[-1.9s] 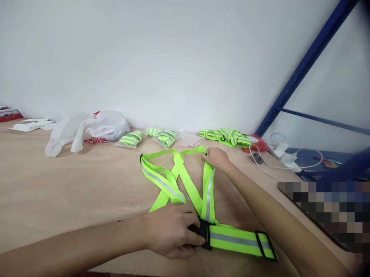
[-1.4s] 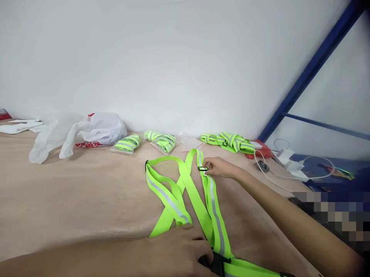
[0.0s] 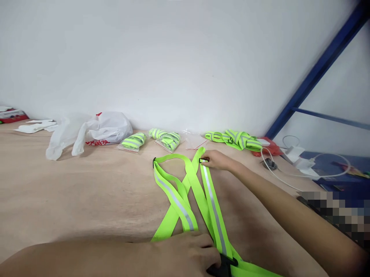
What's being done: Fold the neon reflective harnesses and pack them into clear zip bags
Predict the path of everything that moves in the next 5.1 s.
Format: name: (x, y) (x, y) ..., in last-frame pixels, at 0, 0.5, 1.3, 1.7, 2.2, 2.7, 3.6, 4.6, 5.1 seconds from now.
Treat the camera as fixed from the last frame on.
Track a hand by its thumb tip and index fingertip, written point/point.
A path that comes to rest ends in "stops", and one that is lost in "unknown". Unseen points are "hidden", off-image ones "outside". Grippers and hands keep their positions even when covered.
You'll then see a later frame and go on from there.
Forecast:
neon reflective harness: (195, 217) (194, 218) (190, 213) (192, 221) (197, 221) (197, 224) (201, 256) outside (219, 270)
left hand: outside/(214, 276) outside (216, 264)/(205, 254) outside/(202, 257) (201, 271)/(199, 260) outside/(202, 272) outside/(132, 262) outside/(231, 260) outside
right hand: (202, 161)/(203, 163) (171, 161)/(173, 158) unknown

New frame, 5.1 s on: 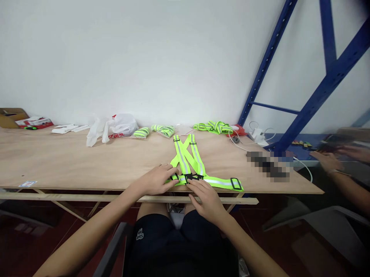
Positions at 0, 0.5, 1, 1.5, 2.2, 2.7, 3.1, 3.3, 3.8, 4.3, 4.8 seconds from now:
neon reflective harness: (191, 167) (191, 167) (193, 166) (193, 164) (194, 165) (188, 162) (186, 159) (185, 157) (186, 158) stops
left hand: (178, 180)/(180, 177) (170, 167)/(168, 159) (205, 161)/(202, 158) (215, 185)/(217, 178) (208, 196)/(209, 179) (202, 195)/(200, 183) (201, 192)/(198, 182) (201, 197)/(199, 186) (178, 177)/(179, 177) stops
right hand: (191, 194)/(184, 186) (192, 193)/(185, 186) (192, 194)/(186, 186) (224, 187)/(217, 182) (234, 186)/(228, 177) (194, 167)/(191, 157) (182, 164)/(180, 157) (178, 167)/(176, 160) (177, 172)/(170, 165) (196, 170)/(194, 166) (187, 180)/(184, 172)

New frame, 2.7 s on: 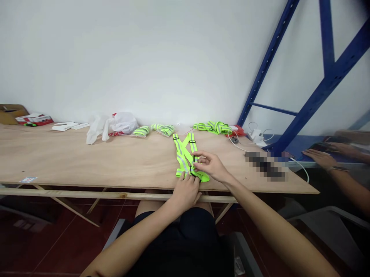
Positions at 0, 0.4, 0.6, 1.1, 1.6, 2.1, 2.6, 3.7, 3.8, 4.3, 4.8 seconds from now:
left hand: (200, 193)/(198, 181) (199, 190)/(196, 180) (199, 194)/(197, 184) (177, 175)/(178, 175) (180, 177)/(179, 177) (177, 177)/(178, 174) (174, 177)/(175, 173) (181, 189)/(185, 183) (181, 188)/(184, 183) (182, 188)/(184, 182) (184, 165)/(183, 167)
right hand: (192, 165)/(190, 156) (181, 162)/(179, 156) (177, 165)/(175, 159) (176, 170)/(169, 164) (194, 169)/(193, 164) (185, 178)/(182, 170) (186, 179)/(185, 172) (190, 190)/(186, 183) (190, 190)/(187, 183) (190, 189)/(186, 182) (191, 166)/(189, 168)

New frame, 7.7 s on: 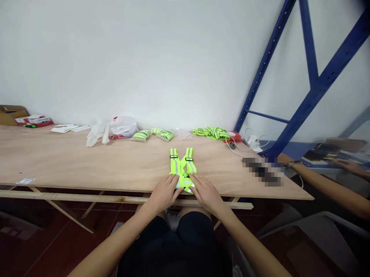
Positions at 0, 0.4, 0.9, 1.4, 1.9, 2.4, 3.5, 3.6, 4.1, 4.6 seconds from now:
neon reflective harness: (183, 173) (186, 178) (186, 171) (185, 179) (185, 177) (185, 177) (189, 160) (193, 154) (198, 150) (199, 149)
clear zip bag with red seal: (183, 133) (183, 133) (183, 133) (183, 133) (183, 133) (183, 133) (183, 133) (183, 133) (184, 132) (186, 121)
left hand: (182, 187)/(182, 178) (183, 192)/(181, 185) (184, 167)/(181, 167) (180, 193)/(181, 178) (181, 167)/(178, 171) (180, 168)/(175, 170) (185, 153)/(184, 147) (183, 148)/(183, 142) (187, 142)/(187, 138) (186, 125)/(185, 121)
right hand: (190, 186)/(188, 174) (197, 192)/(190, 182) (192, 169)/(193, 168) (190, 193)/(188, 180) (191, 170)/(191, 171) (190, 168)/(192, 171) (187, 164)/(186, 154) (192, 158)/(191, 149) (198, 152)/(198, 144) (198, 152)/(197, 143)

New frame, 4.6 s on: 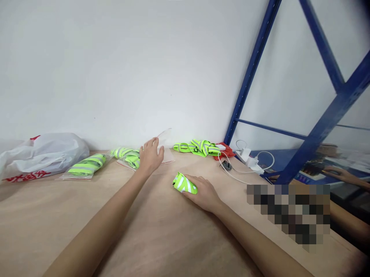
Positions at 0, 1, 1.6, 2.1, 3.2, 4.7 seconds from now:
neon reflective harness: (186, 185) (183, 191) (180, 193) (182, 193) (177, 201) (167, 204)
clear zip bag with red seal: (161, 142) (146, 193) (146, 200) (148, 193) (154, 201) (155, 201)
left hand: (162, 147)/(160, 139) (156, 222)/(170, 180) (154, 224)/(169, 181) (161, 209)/(169, 176) (171, 213)/(176, 190) (177, 223)/(182, 191)
right hand: (184, 191)/(182, 174) (181, 201)/(176, 181) (179, 204)/(175, 182) (179, 204)/(175, 183) (175, 209)/(177, 188) (176, 207)/(168, 205)

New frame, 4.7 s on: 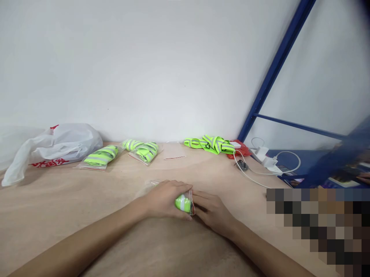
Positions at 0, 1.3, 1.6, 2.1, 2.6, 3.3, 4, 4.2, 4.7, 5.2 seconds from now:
neon reflective harness: (180, 201) (161, 196) (160, 197) (156, 200) (153, 200) (152, 197) (164, 208) (174, 195) (188, 194) (189, 195)
clear zip bag with red seal: (171, 199) (170, 204) (169, 202) (168, 206) (164, 204) (163, 202) (166, 205) (175, 192) (188, 191) (190, 191)
left hand: (191, 222)/(196, 189) (195, 237)/(201, 188) (198, 222)/(196, 193) (201, 231)/(195, 195) (199, 220)/(189, 186) (188, 207)/(188, 188) (184, 171)/(178, 174) (186, 163)/(180, 167) (187, 165)/(183, 167) (189, 168)/(187, 171)
right hand: (190, 205)/(181, 203) (186, 212)/(181, 212) (189, 208)/(187, 207) (197, 203)/(200, 212) (196, 204)/(191, 212) (190, 209)/(195, 213) (198, 189)/(197, 184) (203, 183)/(200, 183) (217, 177)/(212, 179) (219, 178)/(214, 183)

